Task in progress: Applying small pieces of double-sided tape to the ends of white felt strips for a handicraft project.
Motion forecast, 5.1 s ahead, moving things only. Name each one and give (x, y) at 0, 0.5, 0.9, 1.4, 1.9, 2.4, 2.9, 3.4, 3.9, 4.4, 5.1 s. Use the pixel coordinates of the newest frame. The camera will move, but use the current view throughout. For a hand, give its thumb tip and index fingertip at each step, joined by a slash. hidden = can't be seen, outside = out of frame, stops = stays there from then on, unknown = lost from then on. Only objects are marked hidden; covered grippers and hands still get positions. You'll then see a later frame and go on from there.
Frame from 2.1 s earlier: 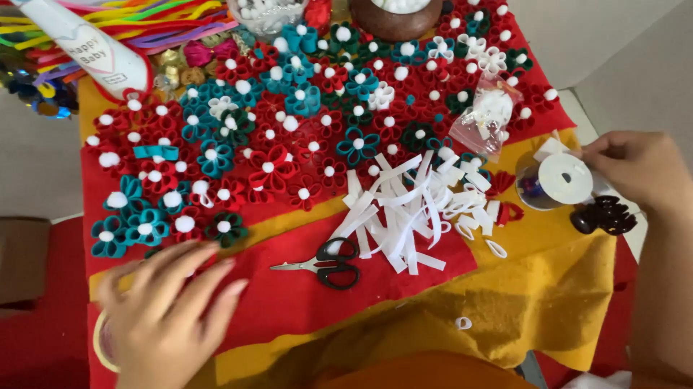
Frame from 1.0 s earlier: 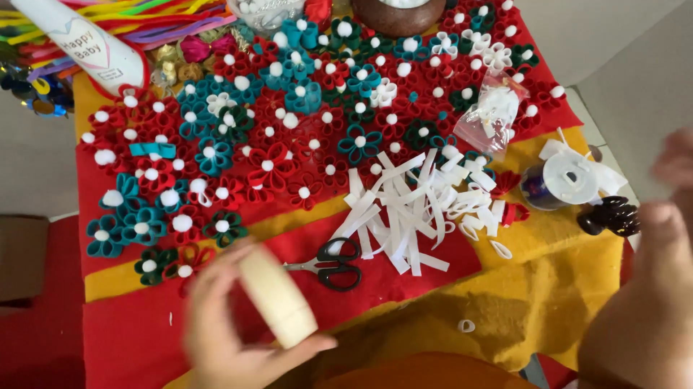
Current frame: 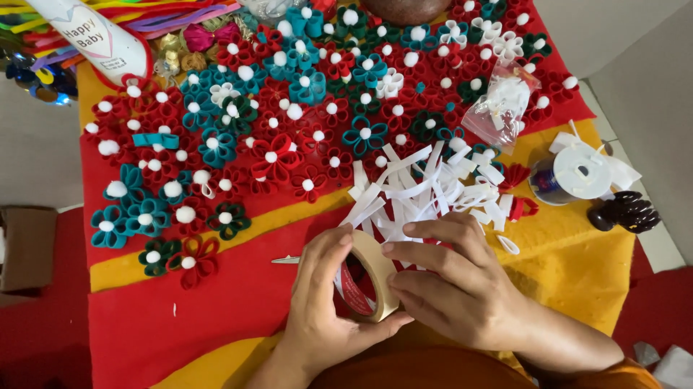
roll of cream double-sided tape: (366, 277) (370, 283) (376, 284) (379, 292) (389, 307) (257, 277) (265, 290) (329, 290) (341, 287) stops
black-handled scissors: (286, 260) (286, 260) (286, 260) (286, 260) (286, 260) (286, 260) (352, 223) (425, 292) (419, 297) (417, 292) (416, 291)
left hand: (410, 314)/(346, 240) (413, 318)/(368, 252) (421, 324)/(365, 251) (416, 325)/(370, 252) (407, 347)/(363, 249) (264, 327)/(220, 236) (281, 355)/(264, 301) (335, 323)/(294, 334) (347, 316)/(301, 332) (348, 311)/(301, 327) (349, 309)/(302, 328)
right hand: (394, 290)/(395, 278) (409, 293)/(403, 266) (393, 280)/(391, 284) (409, 284)/(408, 288) (443, 278)/(442, 279) (341, 277)/(345, 247) (368, 253)/(370, 220) (437, 337)/(418, 300) (430, 337)/(416, 303) (422, 328)/(416, 305) (400, 313)/(427, 307)

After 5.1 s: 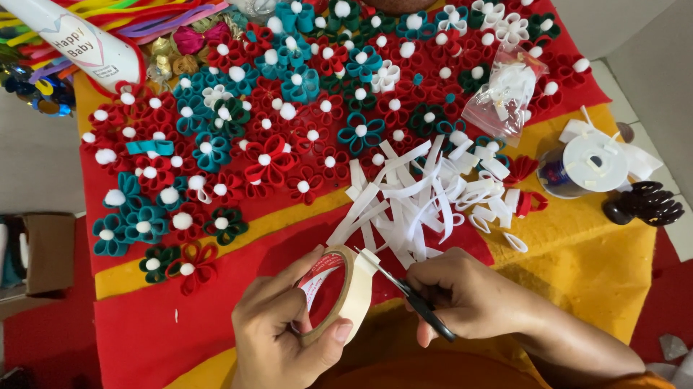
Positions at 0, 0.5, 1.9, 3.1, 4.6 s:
roll of cream double-sided tape: (335, 295) (336, 295) (320, 282) (319, 282) (313, 282)
black-handled scissors: (415, 299) (417, 297) (412, 282) (670, 193) (669, 213)
left hand: (344, 321)/(299, 339) (345, 320)/(300, 339) (348, 289)/(349, 284) (372, 325)/(333, 252) (349, 309)/(323, 247)
right hand: (401, 321)/(429, 313) (412, 343)/(442, 298) (402, 306)/(430, 270) (632, 172)/(660, 172) (634, 258)/(613, 219)

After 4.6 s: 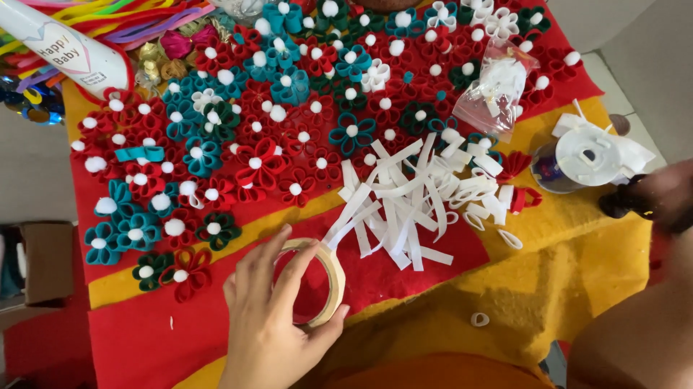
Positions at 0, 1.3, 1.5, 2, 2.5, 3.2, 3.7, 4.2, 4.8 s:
roll of cream double-sided tape: (307, 283) (343, 294) (342, 297) (351, 300) (353, 301) (356, 298) (348, 300) (318, 293) (319, 292)
black-handled scissors: (663, 202) (444, 277) (431, 295) (427, 297) (426, 296) (425, 290) (425, 280) (407, 298) (444, 273)
small snippet of tape: hidden hidden hidden hidden hidden hidden (394, 246) (367, 288) (354, 284)
left hand: (344, 309)/(315, 248) (361, 327)/(344, 250) (357, 331)/(340, 251) (370, 336)/(350, 254) (372, 336)/(352, 254) (376, 335)/(356, 254) (377, 332)/(344, 261) (361, 297)/(356, 275) (341, 287)/(345, 282)
right hand: (630, 248)/(609, 209) (429, 316)/(424, 267) (418, 342)/(444, 298) (422, 337)/(438, 301) (420, 336)/(440, 301) (409, 334)/(446, 305) (407, 330)/(452, 285) (393, 344)/(424, 287) (407, 296)/(438, 275)

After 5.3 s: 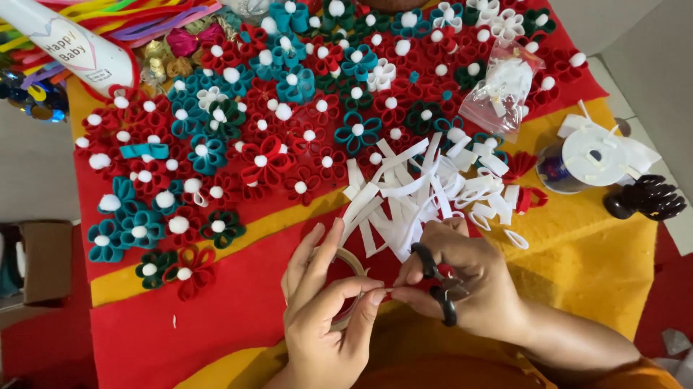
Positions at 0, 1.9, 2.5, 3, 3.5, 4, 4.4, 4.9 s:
roll of cream double-sided tape: (334, 286) (331, 285) (337, 278) (363, 296) (365, 297) (367, 296) stops
black-handled scissors: (441, 282) hidden (670, 208) (441, 291) (438, 296) (436, 293) (436, 290) (431, 288)
left hand: (378, 291)/(378, 291) (366, 330)/(335, 244) (374, 315)/(325, 246) (390, 339)/(352, 252) (391, 342)/(360, 254) (395, 343)/(362, 253) (396, 340)/(361, 252) (397, 334)/(358, 249)

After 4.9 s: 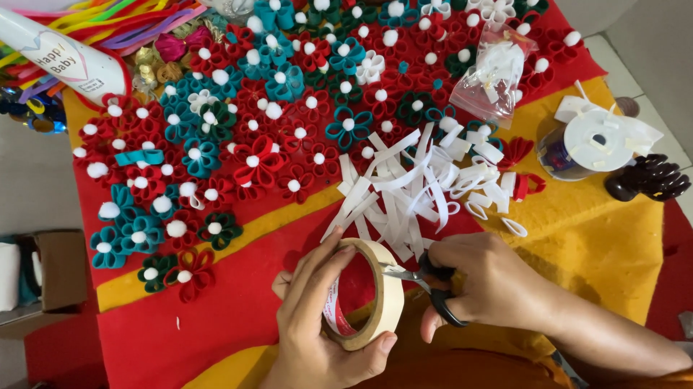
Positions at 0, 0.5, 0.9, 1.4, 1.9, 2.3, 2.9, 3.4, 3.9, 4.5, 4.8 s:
roll of cream double-sided tape: (364, 294) (363, 296) (351, 297) (372, 302) (371, 299) (368, 301) (382, 326) (344, 301) (339, 289) (323, 285) (324, 285)
black-handled scissors: (430, 284) (428, 285) (441, 268) (464, 259) (441, 264) (434, 279) (619, 217) outside outside (545, 337) (543, 332)
left hand: (391, 335)/(350, 249) (392, 336)/(349, 249) (375, 339)/(338, 252) (399, 344)/(361, 255) (402, 335)/(363, 259) (395, 329)/(360, 257) (404, 376)/(372, 276) (371, 340)/(325, 265) (367, 309)/(328, 257) (416, 338)/(414, 295) (415, 315)/(412, 318)
right hand: (418, 340)/(458, 282) (418, 346)/(452, 280) (430, 332)/(442, 251) (420, 288)/(424, 257) (402, 275)/(412, 263) (399, 274)/(408, 265) (601, 202)/(572, 200) outside outside outside/(471, 327) outside/(468, 316)

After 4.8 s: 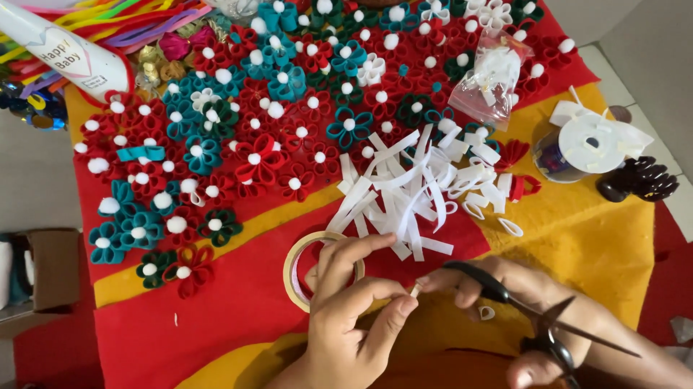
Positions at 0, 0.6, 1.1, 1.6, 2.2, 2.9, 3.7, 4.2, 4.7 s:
roll of cream double-sided tape: (323, 271) (323, 276) (325, 273) (330, 273) (328, 278) (339, 298) (356, 303) (379, 284) (383, 289)
black-handled scissors: (531, 316) (469, 270) (523, 266) outside (682, 125) (677, 124) (614, 184) (556, 240) (456, 252)
small snippet of tape: (416, 290) (415, 290) (446, 269) (639, 131) (617, 132) (605, 134) hidden hidden hidden
left hand: (409, 299)/(406, 305) (416, 302)/(402, 298) (413, 295)/(398, 292) (372, 310)/(345, 241) (371, 303)/(298, 239) (386, 333)/(299, 263) (399, 340)/(328, 259) (421, 318)/(355, 245) (425, 322)/(358, 253)
right hand: (514, 375)/(460, 302) (424, 293)/(438, 272) (469, 269)/(483, 255) (642, 123)/(680, 103) (626, 131)/(658, 114) (611, 132)/(655, 118) unknown

